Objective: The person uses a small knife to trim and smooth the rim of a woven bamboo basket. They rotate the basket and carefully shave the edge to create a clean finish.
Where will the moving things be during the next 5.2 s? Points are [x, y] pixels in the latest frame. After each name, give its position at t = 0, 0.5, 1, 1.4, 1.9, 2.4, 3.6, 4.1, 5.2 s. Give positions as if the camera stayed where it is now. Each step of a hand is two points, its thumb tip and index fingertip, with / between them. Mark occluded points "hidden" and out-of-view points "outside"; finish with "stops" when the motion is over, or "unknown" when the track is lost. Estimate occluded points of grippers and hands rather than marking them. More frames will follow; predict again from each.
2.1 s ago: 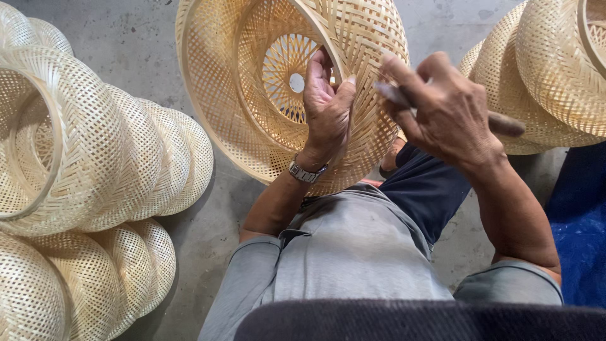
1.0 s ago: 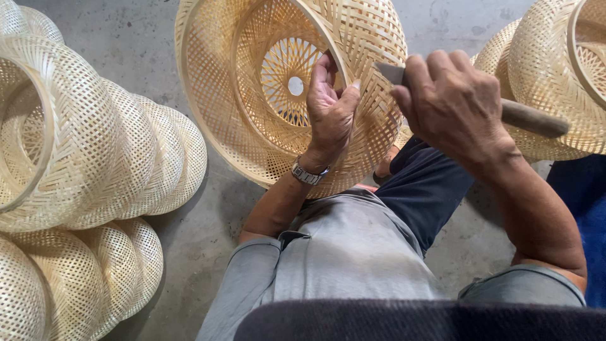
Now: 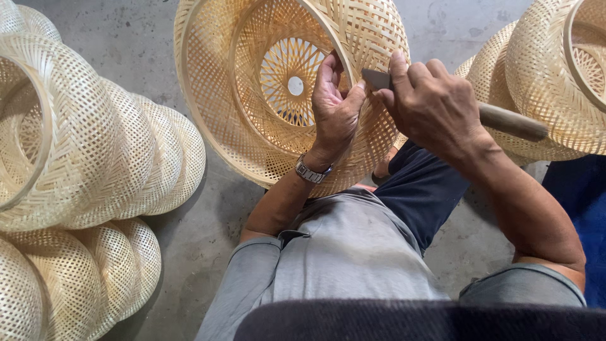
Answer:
woven bamboo basket: [292, 81] [293, 80] [296, 79] [295, 79] [296, 80] [296, 82] [284, 71] [276, 52] [271, 53]
small knife with wooden handle: [454, 105] [461, 102] [451, 91] [432, 93] [430, 70] [428, 78] hidden [418, 104] [394, 101]
left hand: [362, 82]/[347, 48] [362, 82]/[347, 47] [361, 82]/[345, 47] [363, 84]/[349, 51] [368, 81]/[353, 48] [367, 85]/[355, 51] outside outside [305, 4]/[304, 6]
right hand: [378, 91]/[398, 55] [376, 96]/[393, 54] [393, 84]/[433, 38] [375, 93]/[378, 65] [372, 101]/[365, 71] [373, 102]/[368, 73] [450, 59]/[448, 35] [379, 80]/[386, 35] [353, 74]/[354, 40]

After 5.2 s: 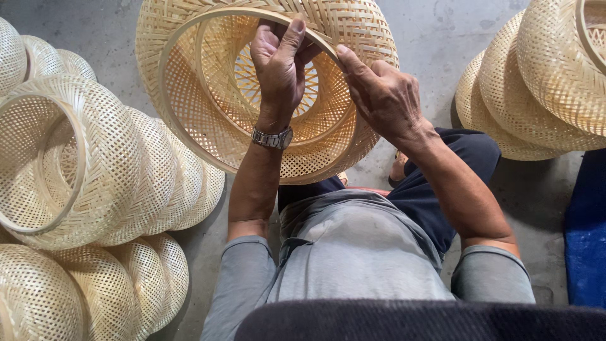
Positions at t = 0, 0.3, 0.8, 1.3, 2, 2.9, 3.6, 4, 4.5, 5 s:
woven bamboo basket: [266, 68] [265, 69] [263, 68] [264, 68] [257, 70] [274, 73] [249, 52] [254, 58] stops
small knife with wooden handle: [388, 102] [396, 99] [409, 94] [406, 88] [394, 103] [407, 66] [407, 93] [376, 101] stops
left hand: [293, 20]/[293, 22] [288, 20]/[286, 21] [284, 21]/[283, 21] [286, 23]/[285, 24] [270, 26]/[270, 23] [208, 20]/[229, 29] [241, 3]/[259, 14] [237, 20]/[258, 22] stops
right hand: [347, 80]/[342, 48] [403, 26]/outside [349, 86]/[348, 36] [344, 77]/[330, 49] [341, 92]/[333, 47] [353, 84]/[391, 1] [379, 68]/[378, 39] [348, 85]/[342, 32] [347, 86]/[342, 34] [344, 90]/[335, 39]

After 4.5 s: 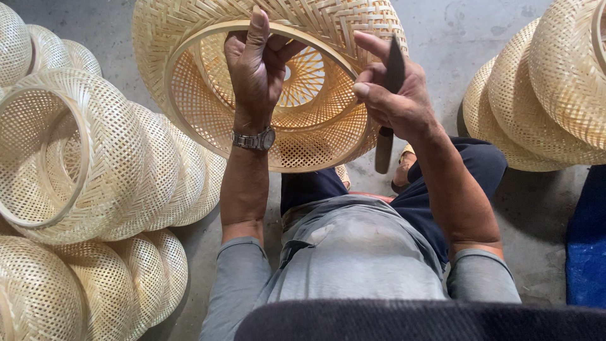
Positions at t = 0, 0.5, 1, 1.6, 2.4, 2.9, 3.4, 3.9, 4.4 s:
woven bamboo basket: [269, 57] [270, 56] [272, 59] [277, 62] [276, 61] [278, 61] [282, 63] [281, 62] [265, 59]
small knife with wooden handle: [389, 104] [387, 106] [401, 96] [453, 54] [456, 50] [466, 42] [443, 52] [468, 36] [433, 69]
left hand: [254, 17]/[272, 22] [257, 18]/[274, 21] [258, 24]/[275, 25] [260, 23]/[281, 22] [259, 21]/[281, 19] [260, 20]/[284, 15] [263, 21]/[291, 23] [262, 21]/[287, 23] [254, 17]/[272, 23]
right hand: [362, 87]/[359, 36] [359, 91]/[352, 40] [385, 55]/[366, 33] [372, 65]/[364, 13] [375, 61]/[358, 18] [372, 60]/[348, 17] [383, 47]/[366, 24] [396, 16]/outside [368, 55]/[378, 4]

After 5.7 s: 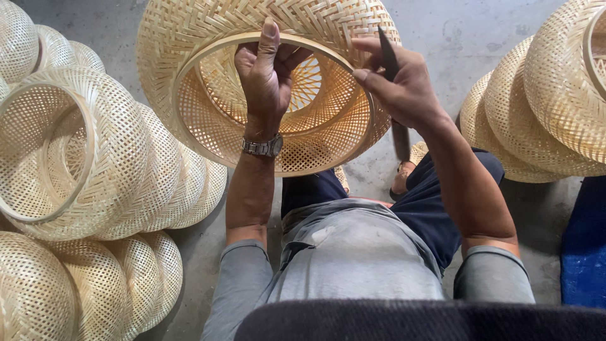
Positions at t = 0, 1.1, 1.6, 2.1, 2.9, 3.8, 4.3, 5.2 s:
woven bamboo basket: [268, 64] [274, 73] [283, 64] [266, 72] [253, 77] stops
small knife with wooden handle: [395, 95] hidden [439, 83] [420, 80] hidden [429, 113] [426, 115] [421, 112]
left hand: [266, 28]/[281, 32] [275, 40]/[293, 42] [237, 10]/[244, 10] [259, 21]/[265, 29] [271, 72]/[260, 56] [326, 74]/[335, 71] [326, 73]/[334, 66] [321, 71]/[330, 68]
right hand: [358, 73]/[356, 45] [366, 69]/outside [388, 66]/[408, 10] [384, 60]/[397, 31] [357, 103]/[379, 36] [356, 89]/[375, 95] [353, 86]/[374, 93] [364, 79]/[372, 93]

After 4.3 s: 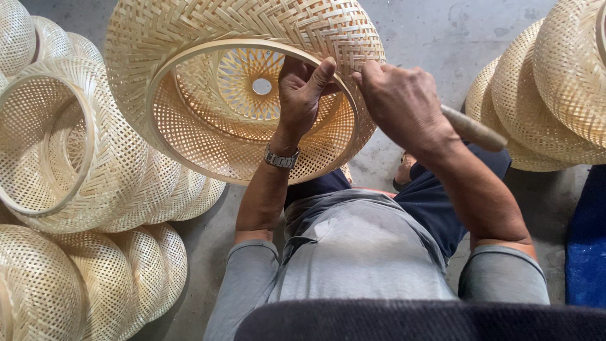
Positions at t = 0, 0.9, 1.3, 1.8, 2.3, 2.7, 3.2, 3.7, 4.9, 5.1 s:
small knife with wooden handle: [431, 108] [426, 105] [393, 107] [429, 100] [443, 89] [446, 85] [437, 92] [415, 102] [418, 86] [424, 82]
left hand: [326, 64]/[334, 56] [320, 61]/[330, 58] [322, 66]/[329, 52] [333, 72]/[339, 58] [340, 74]/[345, 64] [343, 76]/[350, 64] [343, 75]/[352, 71] [345, 72]/[354, 62] [339, 68]/[343, 61] [335, 69]/[339, 56]
right hand: [355, 77]/[376, 84] [366, 70]/[375, 85] [342, 97]/[346, 61] [378, 68]/[385, 54] [369, 74]/[380, 71] [369, 71]/[379, 71] [365, 71]/[379, 72] [357, 61]/[374, 71] [344, 79]/[336, 42] [356, 73]/[348, 40]

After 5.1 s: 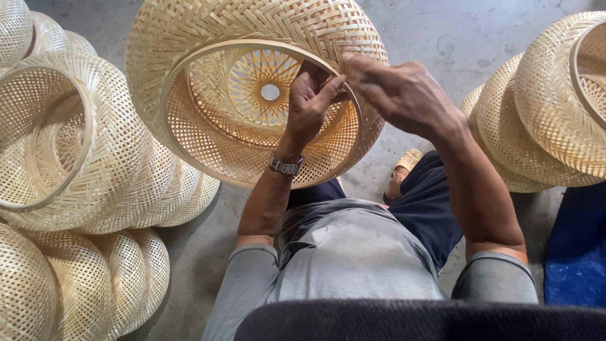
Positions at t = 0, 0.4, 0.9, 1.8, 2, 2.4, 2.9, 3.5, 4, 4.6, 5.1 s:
small knife with wooden handle: [419, 95] [428, 89] [441, 62] [440, 67] [433, 63] [431, 65] [418, 86] [390, 103] [386, 107] [404, 96] [420, 87]
left hand: [338, 80]/[342, 68] [339, 81]/[343, 73] [338, 83]/[343, 67] [343, 87]/[346, 76] [342, 88]/[348, 74] [341, 88]/[345, 72] [329, 80]/[335, 77] [288, 38]/[295, 46] [295, 43]/[303, 47] [295, 48]/[304, 50] [303, 58]/[313, 65]
right hand: [360, 84]/[351, 54] [378, 68]/[377, 36] [355, 81]/[345, 38] [373, 63]/[369, 13] [359, 73]/[346, 23] [362, 50]/[348, 35] [369, 90]/[382, 28] [362, 85]/[354, 55] [357, 89]/[347, 49] [379, 74]/[374, 66] [366, 68]/[373, 56]

